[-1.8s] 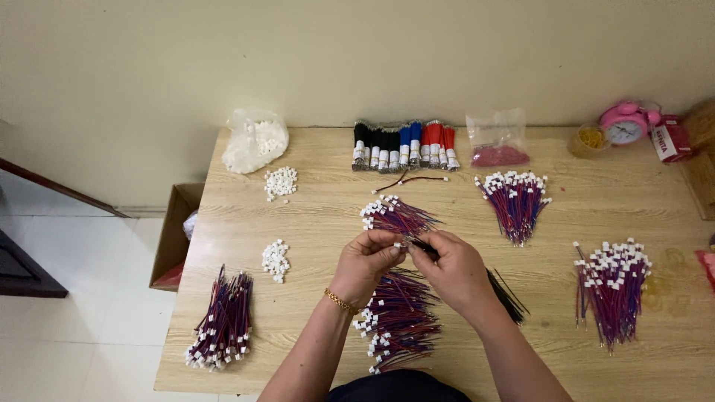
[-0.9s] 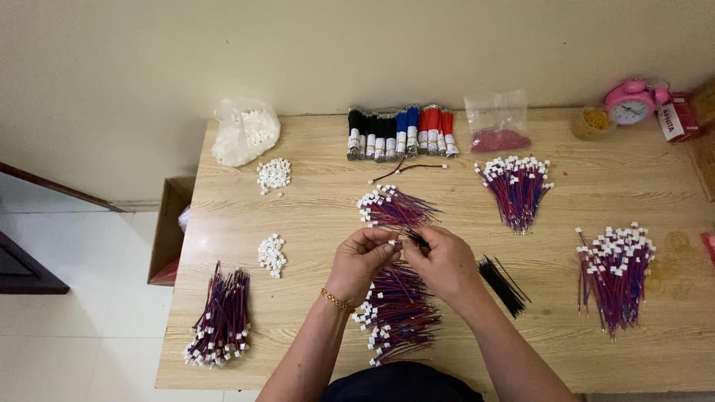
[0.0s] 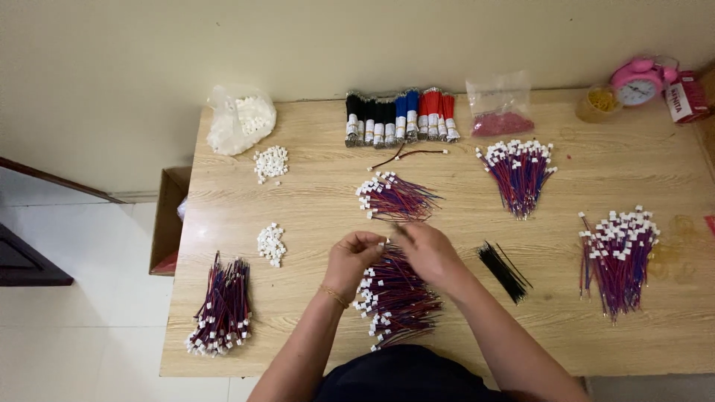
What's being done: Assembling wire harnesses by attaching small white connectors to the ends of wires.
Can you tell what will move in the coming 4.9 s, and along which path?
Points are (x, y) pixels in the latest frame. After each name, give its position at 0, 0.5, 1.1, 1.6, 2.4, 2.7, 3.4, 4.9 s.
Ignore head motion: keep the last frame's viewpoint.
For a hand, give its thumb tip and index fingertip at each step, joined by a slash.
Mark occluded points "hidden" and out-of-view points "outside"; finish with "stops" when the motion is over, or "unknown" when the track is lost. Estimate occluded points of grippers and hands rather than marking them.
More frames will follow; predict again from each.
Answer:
bunch of black wires: (401, 232) (437, 220) (431, 228) (432, 238) (426, 231) (425, 235) (425, 233) (410, 241)
red and blue wire harness with white connector: hidden (401, 232) (395, 227) (408, 235) (404, 230) (404, 234) (404, 234) (392, 244)
left hand: (383, 249)/(380, 238) (394, 244)/(387, 236) (386, 233)/(387, 227) (401, 234)/(405, 232) (393, 227)/(403, 226) (394, 228)/(405, 227) (395, 230)/(401, 229) (386, 243)/(392, 246)
right hand: (400, 248)/(398, 251) (431, 219)/(427, 223) (415, 229)/(415, 229) (414, 244)/(411, 237) (415, 234)/(420, 229) (412, 239)/(417, 233) (410, 239)/(417, 232) (388, 252)/(392, 256)

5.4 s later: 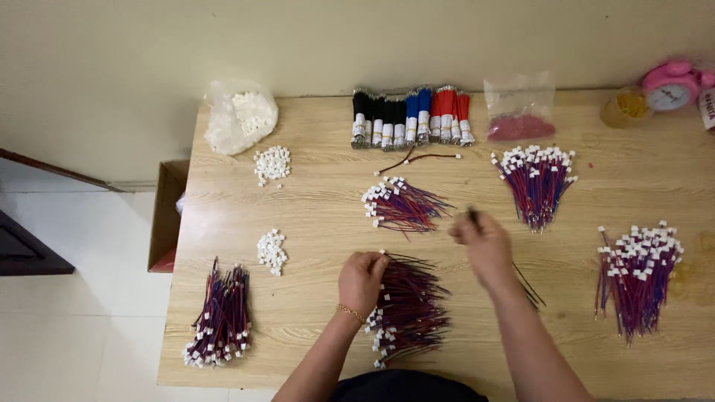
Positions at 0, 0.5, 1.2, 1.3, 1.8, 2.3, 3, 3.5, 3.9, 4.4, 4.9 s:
bunch of black wires: (475, 220) (463, 222) (449, 220) (445, 224) (458, 259) (442, 266) (437, 256) (431, 241) (450, 227) (448, 227) (453, 252)
red and blue wire harness with white connector: hidden (381, 192) (373, 201) (375, 212) (398, 237) (408, 255) (409, 251) (391, 258) hidden hidden hidden
red and blue wire harness with white connector: hidden hidden hidden hidden hidden hidden hidden hidden (378, 225) (387, 217) (421, 243)
left hand: (386, 259)/(384, 259) (378, 202)/(379, 189) (372, 206)/(372, 197) (373, 218)/(373, 206) (389, 241)/(393, 229) (398, 251)/(402, 239) (401, 251)/(405, 240) (387, 258)/(388, 251) (381, 232)/(376, 220) (385, 217)/(385, 210) (412, 243)/(415, 233)
right hand: (466, 220)/(460, 223) (449, 222)/(448, 224) (425, 215)/(424, 212) (423, 222)/(424, 222) (442, 257)/(441, 247) (423, 263)/(428, 256) (419, 259)/(427, 254) (424, 253)/(419, 250) (442, 225)/(440, 231) (429, 232)/(430, 231) (432, 248)/(430, 240)

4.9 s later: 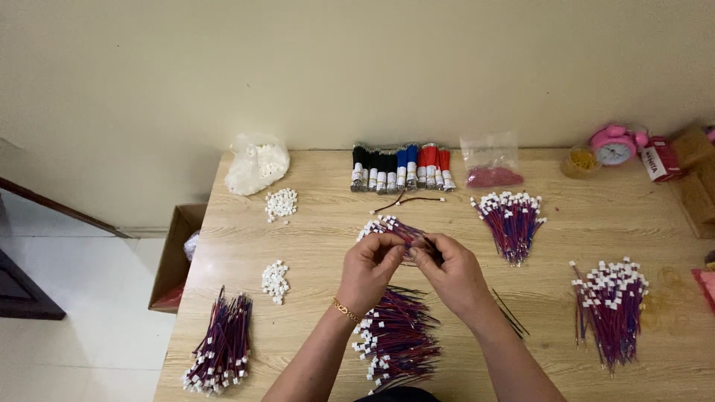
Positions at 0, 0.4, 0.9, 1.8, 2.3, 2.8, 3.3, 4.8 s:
left hand: (400, 249)/(402, 241) (392, 251)/(399, 245) (392, 248)/(401, 245) (397, 248)/(404, 246) (393, 250)/(400, 248) (390, 248)/(397, 247) (393, 250)/(398, 247) (373, 255)/(373, 252)
right hand: (415, 250)/(414, 244) (418, 251)/(421, 249) (412, 257)/(416, 257) (412, 257)/(420, 257) (409, 259)/(412, 260) (409, 254)/(412, 254) (410, 259)/(413, 258) (414, 249)/(414, 247)

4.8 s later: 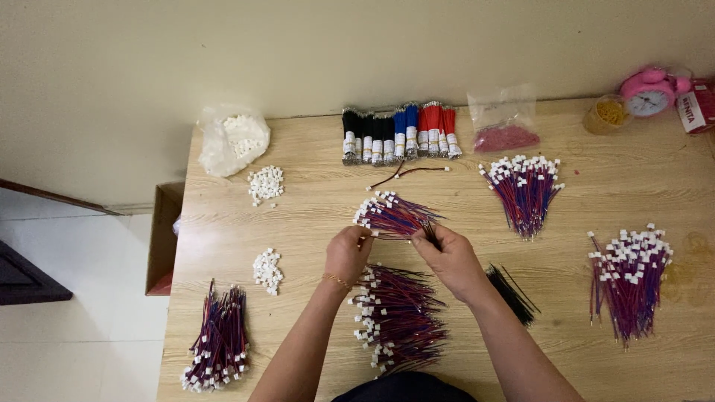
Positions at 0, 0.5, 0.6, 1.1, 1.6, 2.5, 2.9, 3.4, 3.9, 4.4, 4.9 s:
bunch of black wires: (431, 236) (436, 252) (436, 258) (439, 264) (416, 266) (427, 232) (431, 255) (439, 277) (432, 276) (422, 271) (414, 258)
red and blue wire harness with white connector: (377, 234) (392, 240) (397, 247) (402, 259) (396, 258) hidden hidden hidden hidden hidden hidden
red and blue wire harness with white connector: hidden hidden hidden hidden hidden (381, 231) (402, 242) (403, 259) (403, 258) (399, 258) (398, 254)
left hand: (370, 238)/(369, 235) (382, 243)/(389, 235) (385, 246)/(394, 239) (391, 253)/(400, 246) (388, 255)/(393, 251) (378, 235)/(379, 230) (395, 245)/(396, 237) (393, 260)/(401, 256) (391, 258)/(402, 256) stops
right hand: (415, 239)/(414, 236) (413, 253)/(419, 248) (412, 259)/(418, 252) (417, 267)/(420, 261) (401, 265)/(403, 260) (415, 235)/(414, 234) (413, 252)/(409, 250) (416, 279)/(417, 277) (413, 279)/(415, 273) (405, 271)/(407, 266) (397, 261)/(401, 258)

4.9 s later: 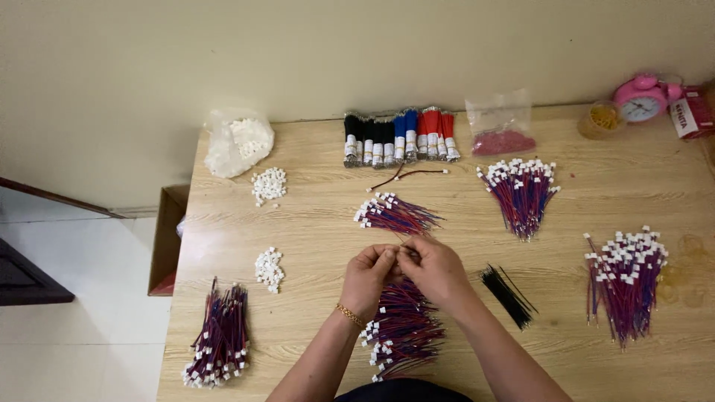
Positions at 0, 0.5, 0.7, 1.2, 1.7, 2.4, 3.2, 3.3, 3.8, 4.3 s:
bunch of black wires: (412, 255) (441, 218) (434, 226) (435, 229) (441, 253) (425, 261) (428, 252) (428, 252) (422, 253) (434, 249)
red and blue wire harness with white connector: (397, 252) (380, 253) (380, 253) (380, 253) hidden hidden hidden hidden hidden hidden
red and blue wire harness with white connector: hidden hidden (374, 204) (392, 213) (409, 245) (397, 252) (401, 245) (402, 246) (401, 247) (376, 253)
left hand: (392, 252)/(398, 252) (364, 213)/(366, 199) (369, 207)/(372, 204) (389, 218)/(393, 212) (400, 246)/(406, 239) (390, 243)/(402, 240) (392, 239)/(403, 236) (392, 239)/(402, 238) (395, 243)/(404, 240) (373, 262)/(369, 252)
right hand: (396, 257)/(400, 254) (438, 216)/(434, 225) (424, 223)/(421, 230) (413, 228)/(416, 226) (419, 254)/(420, 249) (411, 265)/(412, 255) (409, 256)/(414, 253) (409, 256)/(416, 253) (406, 255)/(413, 252) (429, 245)/(425, 244)

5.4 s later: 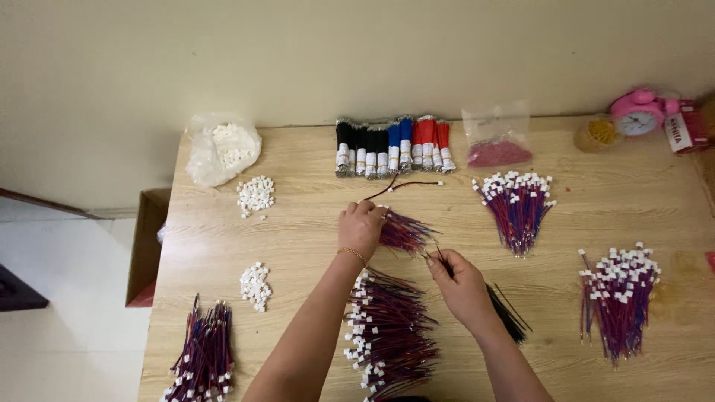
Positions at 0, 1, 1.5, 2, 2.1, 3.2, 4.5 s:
bunch of black wires: (444, 262) (443, 284) (440, 315) (440, 318) (441, 318) (441, 310) (405, 301)
red and blue wire harness with white connector: (384, 213) (382, 258) (399, 294) (399, 300) (399, 300) (400, 294) (381, 295)
left hand: (384, 220)/(384, 214) (374, 261)/(382, 254) (394, 291)/(392, 268) (392, 296)/(393, 271) (392, 296)/(392, 269) (395, 292)/(395, 266) (379, 294)/(378, 281)
right hand: (430, 262)/(429, 265) (417, 289)/(418, 282) (416, 314)/(422, 310) (419, 317)/(423, 317) (416, 314)/(421, 314) (419, 308)/(423, 311) (389, 302)/(390, 300)

